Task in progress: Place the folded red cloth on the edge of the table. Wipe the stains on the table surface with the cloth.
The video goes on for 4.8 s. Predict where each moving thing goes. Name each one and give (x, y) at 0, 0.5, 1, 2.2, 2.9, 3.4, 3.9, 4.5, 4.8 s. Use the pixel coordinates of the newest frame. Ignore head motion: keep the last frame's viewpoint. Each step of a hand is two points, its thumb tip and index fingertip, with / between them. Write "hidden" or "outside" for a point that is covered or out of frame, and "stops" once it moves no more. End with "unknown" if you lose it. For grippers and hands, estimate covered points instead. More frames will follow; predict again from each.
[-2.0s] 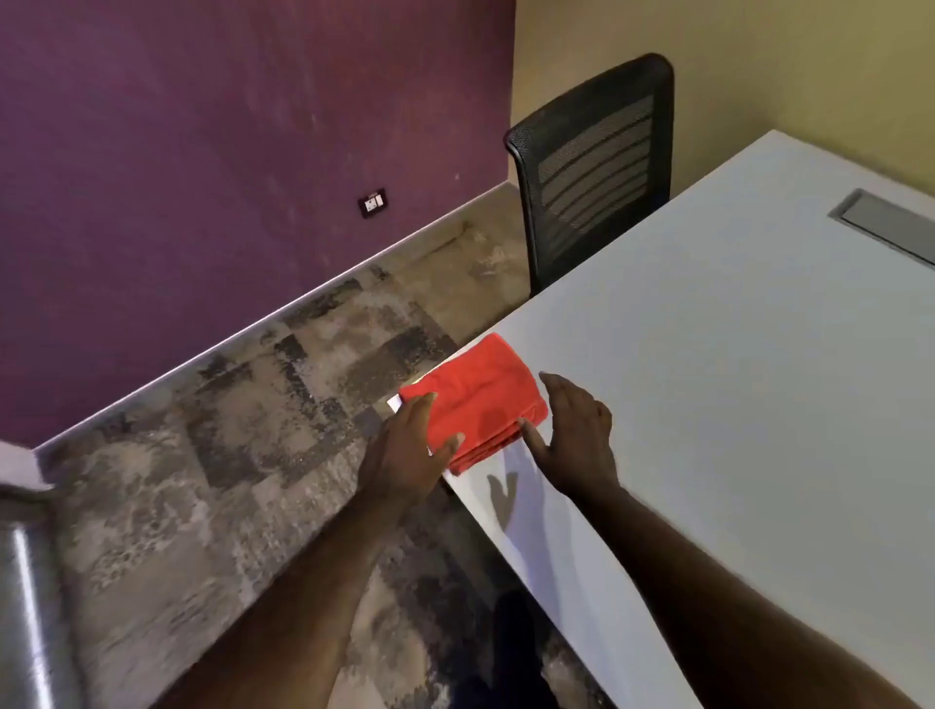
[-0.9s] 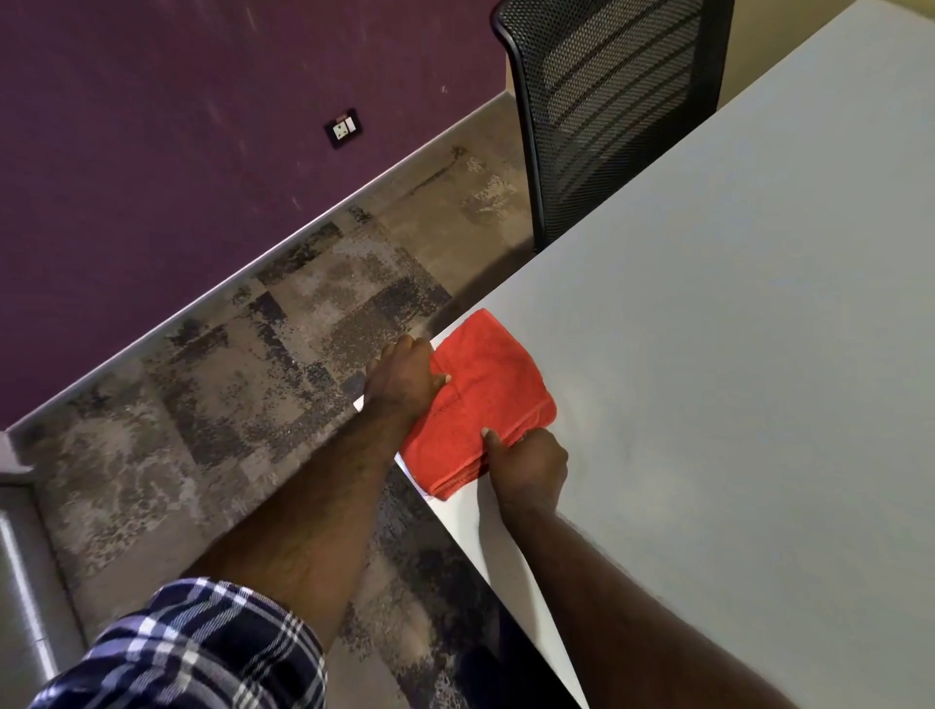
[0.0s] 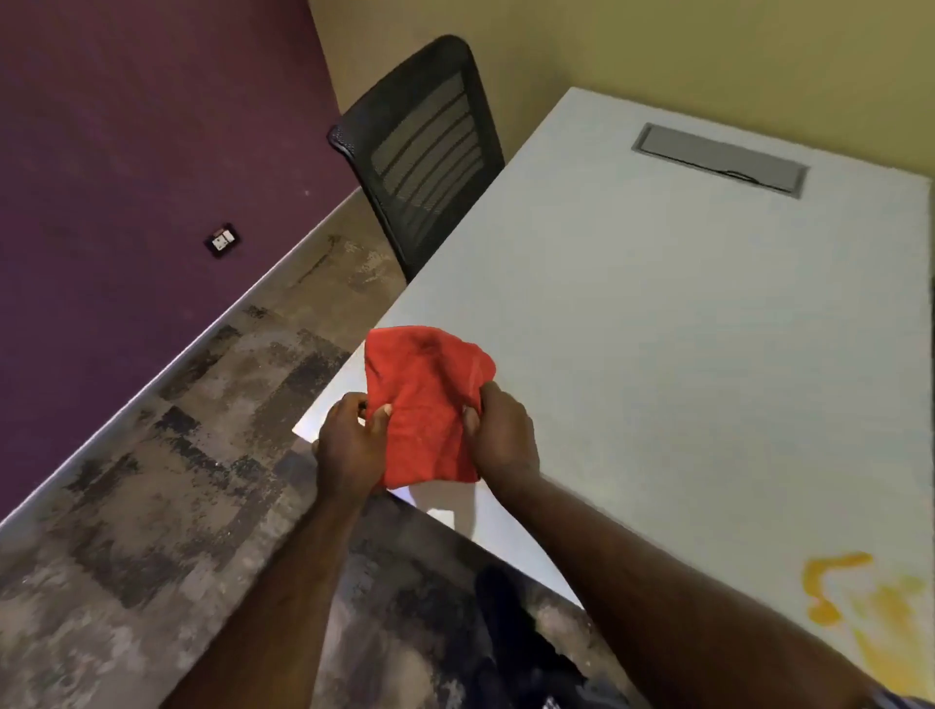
red cloth: (425, 405) (624, 501) (795, 621) (752, 614) (750, 611) (780, 625) (750, 602) (746, 631) (801, 612)
left hand: (385, 404)/(373, 407) (592, 486)/(575, 479) (756, 589)/(732, 580) (673, 574)/(672, 522) (658, 555)/(664, 518) stops
right hand: (476, 411)/(476, 413) (705, 536)/(707, 537) (867, 659)/(898, 683) (702, 586)/(750, 556) (704, 577)/(745, 553) (744, 600)/(770, 573) (724, 583)/(745, 556) (711, 600)/(737, 575) (768, 587)/(791, 561)

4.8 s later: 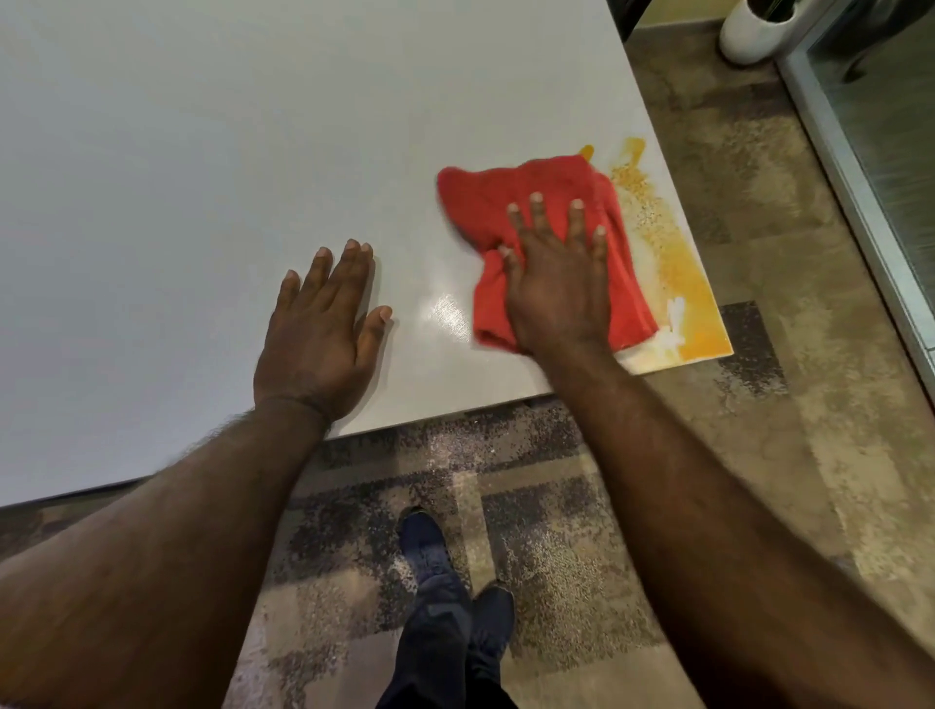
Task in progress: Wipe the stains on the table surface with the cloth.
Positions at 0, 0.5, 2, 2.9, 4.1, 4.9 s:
red cloth: (552, 251) (509, 291) (585, 269) (473, 186) (630, 221) (524, 262)
right hand: (508, 249)/(519, 205) (455, 283)/(470, 236) (545, 263)/(569, 215) (401, 155)/(416, 109) (595, 187)/(650, 159) (455, 234)/(462, 181)

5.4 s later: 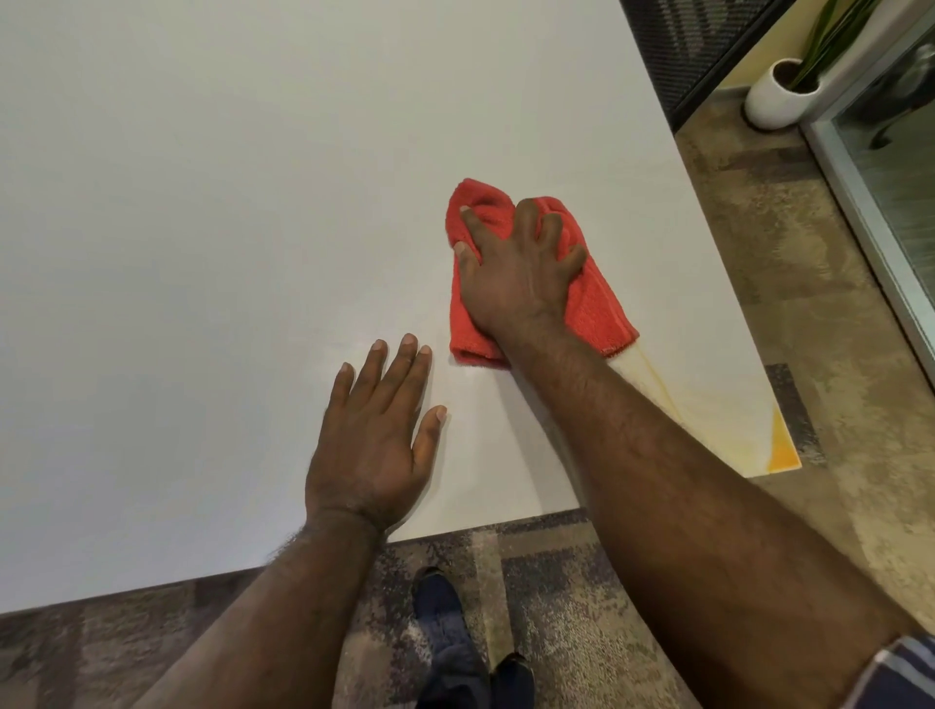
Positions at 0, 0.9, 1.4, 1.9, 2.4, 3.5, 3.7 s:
red cloth: (529, 275) (682, 336) (622, 408) (543, 460) (727, 454) (560, 497) (609, 489)
right hand: (467, 248)/(475, 209) (662, 295)/(689, 264) (573, 366)/(626, 330) (491, 444)/(517, 390) (696, 427)/(723, 389) (526, 491)/(565, 452) (596, 471)/(652, 455)

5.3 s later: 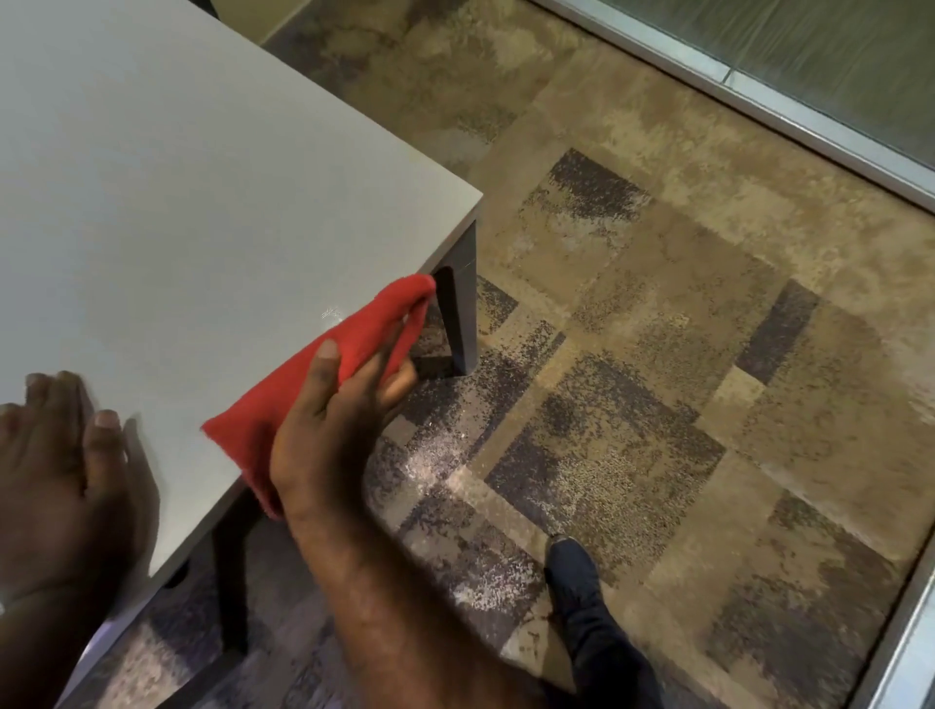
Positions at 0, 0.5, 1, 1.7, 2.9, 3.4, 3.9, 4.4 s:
red cloth: hidden (354, 350) (352, 344) (409, 288) (446, 210) (445, 215) (450, 237) (463, 226)

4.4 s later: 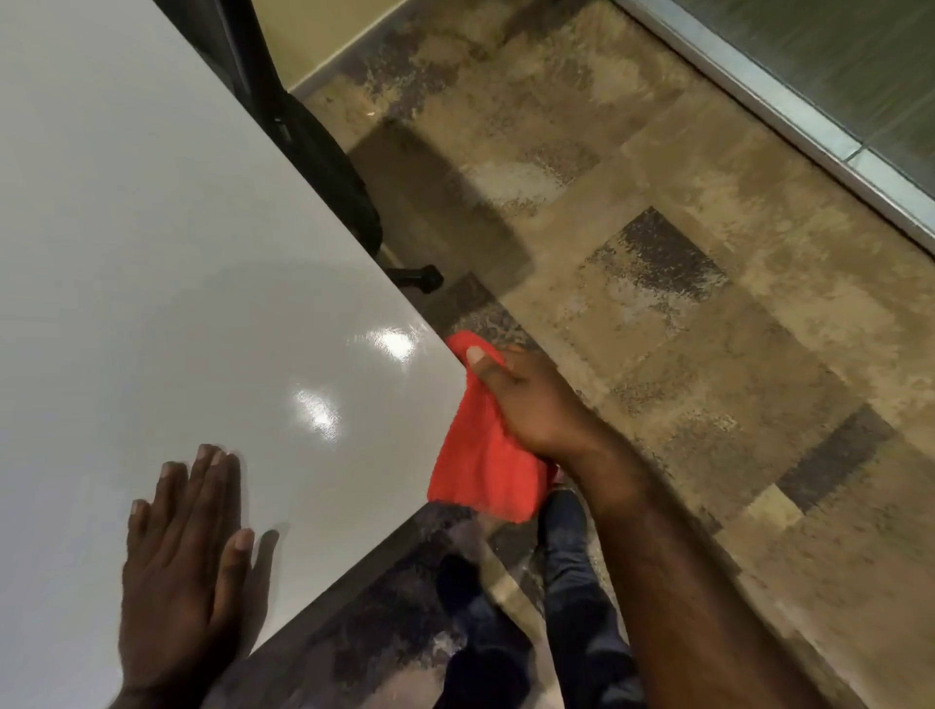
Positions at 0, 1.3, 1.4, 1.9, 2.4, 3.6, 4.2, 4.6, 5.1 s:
red cloth: (489, 436) (410, 340) (392, 316) (349, 275) (439, 398) (325, 231) (268, 299) (226, 468) (222, 553)
left hand: (236, 522)/(221, 454) (206, 486)/(146, 429) (203, 485)/(141, 428) (197, 489)/(133, 436) (198, 493)/(143, 440) (192, 487)/(151, 434) (162, 505)/(116, 444) outside outside
right hand: (476, 349)/(472, 394) (347, 273)/(384, 247) (326, 259)/(363, 213) (295, 209)/(337, 201) (403, 315)/(432, 327) (246, 213)/(249, 153) (170, 345)/(159, 288) (142, 557)/(111, 501) (214, 667)/(155, 661)

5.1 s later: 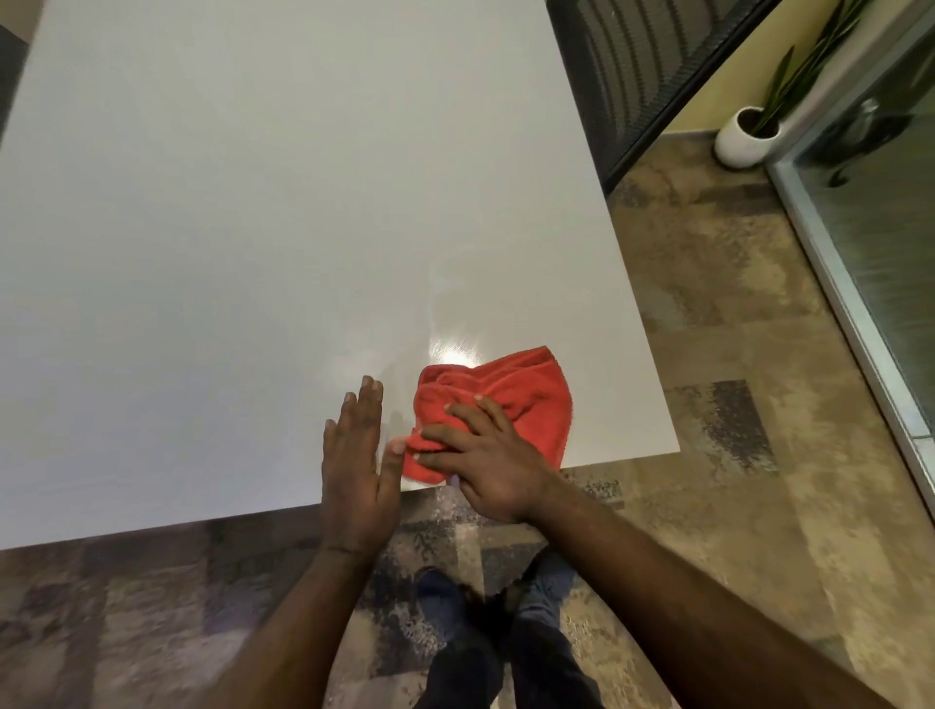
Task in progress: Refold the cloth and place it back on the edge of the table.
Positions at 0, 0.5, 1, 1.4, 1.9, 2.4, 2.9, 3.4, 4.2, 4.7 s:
red cloth: (491, 415) (493, 417) (493, 421) (498, 460) (513, 499) (361, 434) (32, 417) outside outside outside
left hand: (397, 432)/(374, 383) (450, 417)/(405, 408) (450, 425)/(427, 443) (442, 475)/(433, 492) (441, 515)/(439, 540) (283, 475)/(285, 484) outside outside outside outside
right hand: (455, 474)/(417, 451) (549, 419)/(575, 404) (532, 426)/(551, 422) (542, 458)/(555, 456) (560, 482)/(586, 487) (424, 412)/(451, 416) (91, 381)/(113, 377) outside outside (0, 457)/outside

